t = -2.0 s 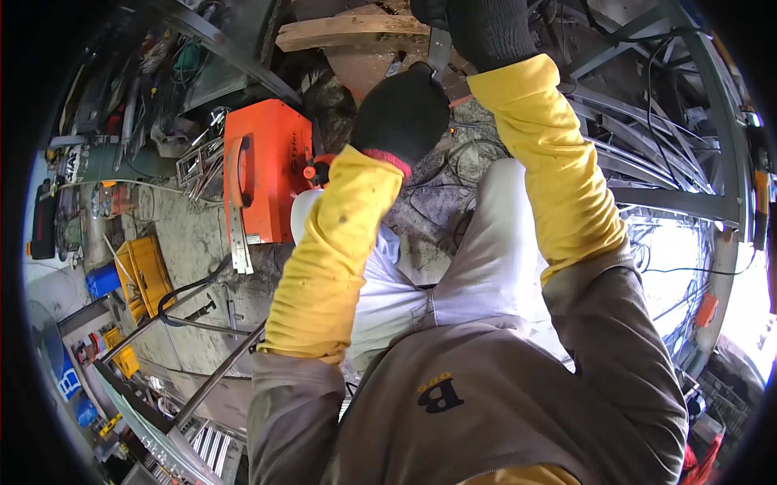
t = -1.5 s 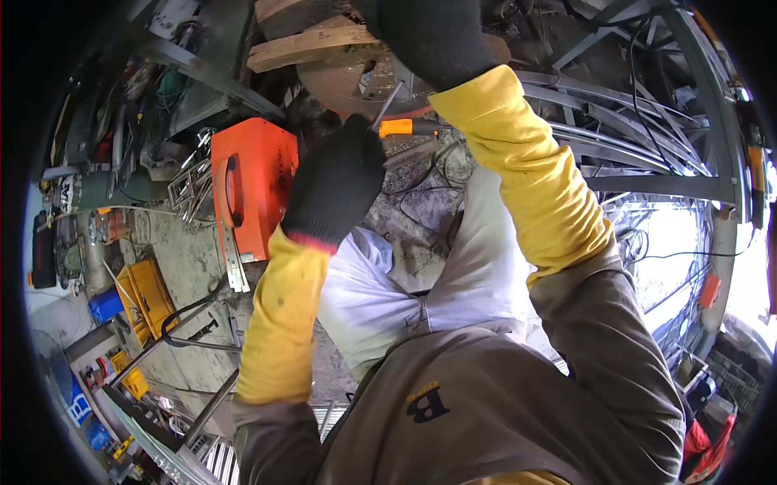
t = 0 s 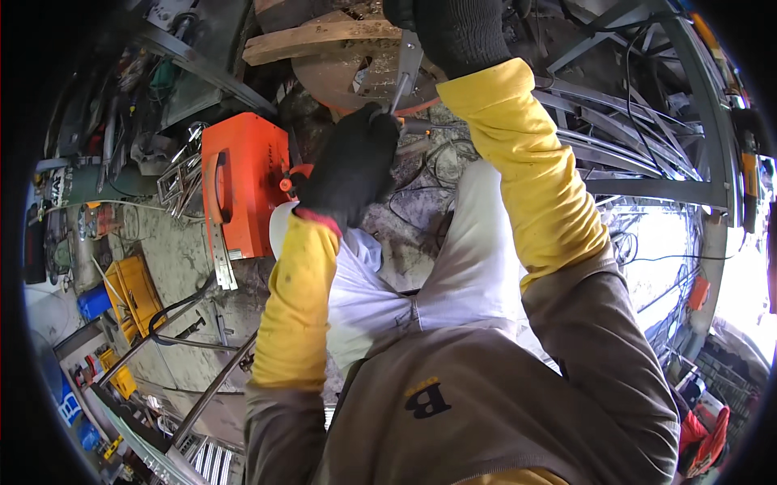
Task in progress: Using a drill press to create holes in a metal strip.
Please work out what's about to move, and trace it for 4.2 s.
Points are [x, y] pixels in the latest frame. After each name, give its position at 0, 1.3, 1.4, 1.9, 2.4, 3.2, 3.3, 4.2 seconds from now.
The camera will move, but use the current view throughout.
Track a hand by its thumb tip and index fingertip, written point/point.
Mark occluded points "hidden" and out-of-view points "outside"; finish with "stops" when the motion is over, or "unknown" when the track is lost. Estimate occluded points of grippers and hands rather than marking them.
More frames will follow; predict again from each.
drilled flat metal strip: [410, 52] [403, 49] [403, 48] [396, 46] [405, 54] [396, 47] [402, 50] [424, 20]
round hand file with black and orange handle: [393, 107] [363, 125] [383, 101] [382, 103] [380, 105] [396, 82] [397, 93] [353, 181]
left hand: [392, 121]/[387, 130] [350, 159]/[346, 159] [374, 120]/[372, 120] [392, 101]/[385, 93] [373, 138]/[377, 124] [383, 119]/[386, 122] [375, 111]/[393, 129] [343, 256]/[335, 238]

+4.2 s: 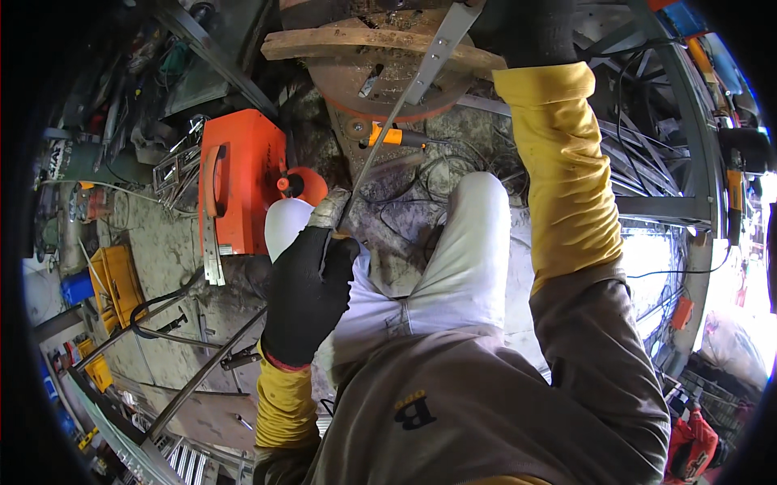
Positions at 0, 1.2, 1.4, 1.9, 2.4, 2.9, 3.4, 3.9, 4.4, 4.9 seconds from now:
drilled flat metal strip: [449, 34] [432, 37] [428, 29] [423, 34] [428, 36] [461, 30] [465, 32] [464, 29] [469, 25] [475, 21]
round hand file with black and orange handle: [362, 176] [383, 105] [371, 89] [406, 72] [368, 92] [336, 159] [350, 165] [344, 136] [377, 100] [407, 71]
left hand: [345, 246]/[338, 230] [376, 123]/[385, 122] [372, 105]/[361, 107] [400, 100]/[393, 105] [347, 128]/[346, 116] [306, 209]/[316, 181] [320, 226]/[318, 194] [307, 195]/[310, 156] [411, 103]/[414, 107] [383, 89]/[386, 104]

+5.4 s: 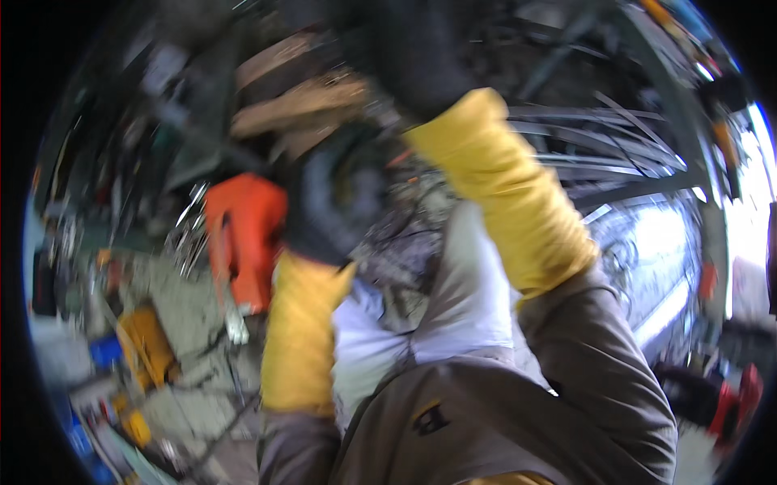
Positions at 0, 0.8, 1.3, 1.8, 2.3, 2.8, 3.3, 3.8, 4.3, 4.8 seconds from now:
drilled flat metal strip: hidden hidden [379, 117] [345, 138] [410, 98] [371, 169] [350, 190] [283, 191] [323, 155] [359, 111]
round hand file with black and orange handle: [358, 102] [369, 66] [325, 145] [332, 145] [239, 289] [202, 259] [176, 281] [120, 317] [196, 294] [272, 272]
left hand: [364, 188]/[352, 145] [278, 172]/[290, 150] [310, 172]/[303, 159] [324, 166]/[325, 161] [255, 341]/[266, 322] [253, 282]/[243, 263] [234, 296]/[217, 275] [171, 306]/[157, 288] unknown
right hand: outside outside outside outside/[286, 24] outside [576, 41]/[501, 23] [567, 61]/[495, 56] [452, 66]/[402, 89] [305, 46]/[294, 48] [333, 28]/[320, 36]

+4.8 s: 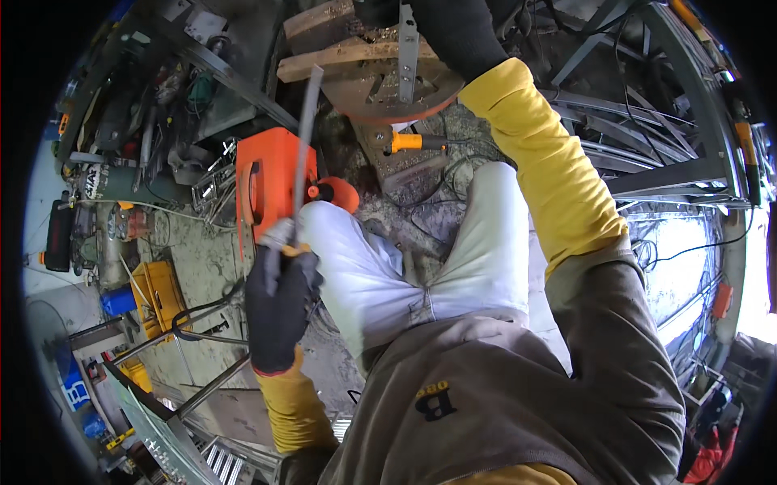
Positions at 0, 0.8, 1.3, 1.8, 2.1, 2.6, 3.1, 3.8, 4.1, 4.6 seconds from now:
drilled flat metal strip: [408, 42] [404, 49] [406, 75] [403, 70] [393, 62] [405, 53] [395, 55] [398, 57] [396, 50] [387, 62]
round hand file with black and orange handle: [300, 182] [353, 148] [386, 95] [382, 105] [366, 99] [341, 147] [369, 117] [390, 104] [374, 108] hidden
left hand: [303, 250]/[300, 219] [338, 177]/[335, 156] [371, 117]/[368, 108] [379, 121]/[379, 114] [359, 124]/[355, 117] [320, 180]/[319, 167] [363, 135]/[363, 135] [383, 126]/[387, 123] [362, 151]/[367, 133] [386, 104]/[389, 95]

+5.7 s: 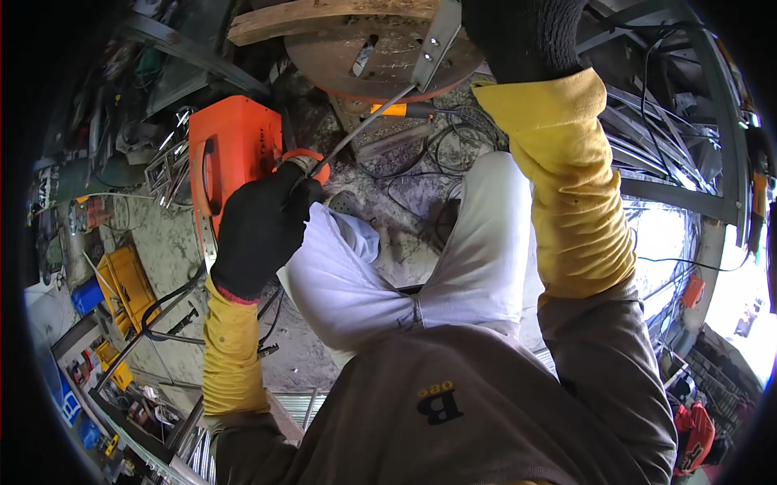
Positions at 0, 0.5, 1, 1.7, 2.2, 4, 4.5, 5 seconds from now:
drilled flat metal strip: [444, 27] [416, 34] [459, 23] [439, 33] [429, 46] [485, 169] [491, 216] [491, 232]
round hand file with black and orange handle: [339, 147] [402, 98] [351, 114] [415, 99] [368, 121] [197, 313] stops
left hand: [308, 187]/[313, 165] [382, 127]/[383, 124] [313, 153]/[315, 130] [370, 131]/[373, 113] [336, 151]/[347, 136] [287, 223]/[296, 192] [273, 266]/[252, 226] [274, 298]/[247, 266]

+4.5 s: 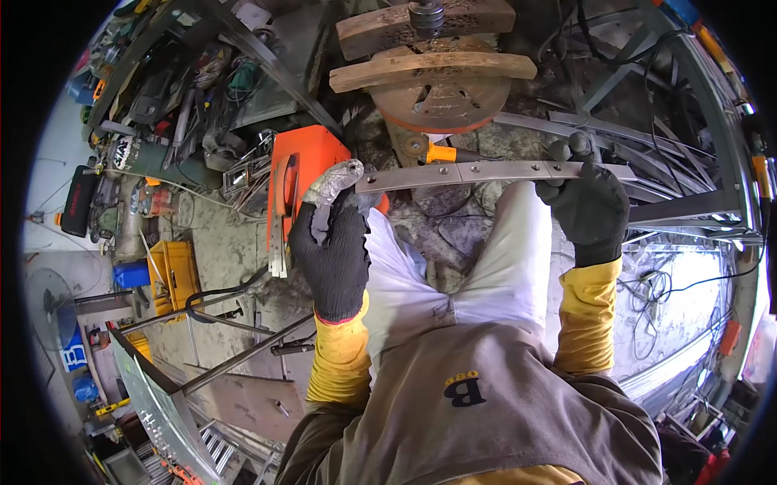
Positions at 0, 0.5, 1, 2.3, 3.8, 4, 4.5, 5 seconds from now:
drilled flat metal strip: [492, 171] [492, 178] [491, 186] [564, 136] [455, 168] [450, 170] [453, 171] [458, 173]
left hand: [353, 198]/[347, 170] [351, 213]/[340, 187] [354, 211]/[338, 179] outside [339, 180]/[364, 150] [324, 189]/[358, 158] [328, 186]/[356, 159] [328, 187]/[350, 160]
right hand: [597, 160]/[580, 143] [596, 183]/[590, 148] [598, 199]/[602, 179] [621, 190]/[619, 171] [526, 195]/[513, 175] [518, 198]/[509, 180] [514, 199]/[505, 180] [512, 203]/[505, 182]

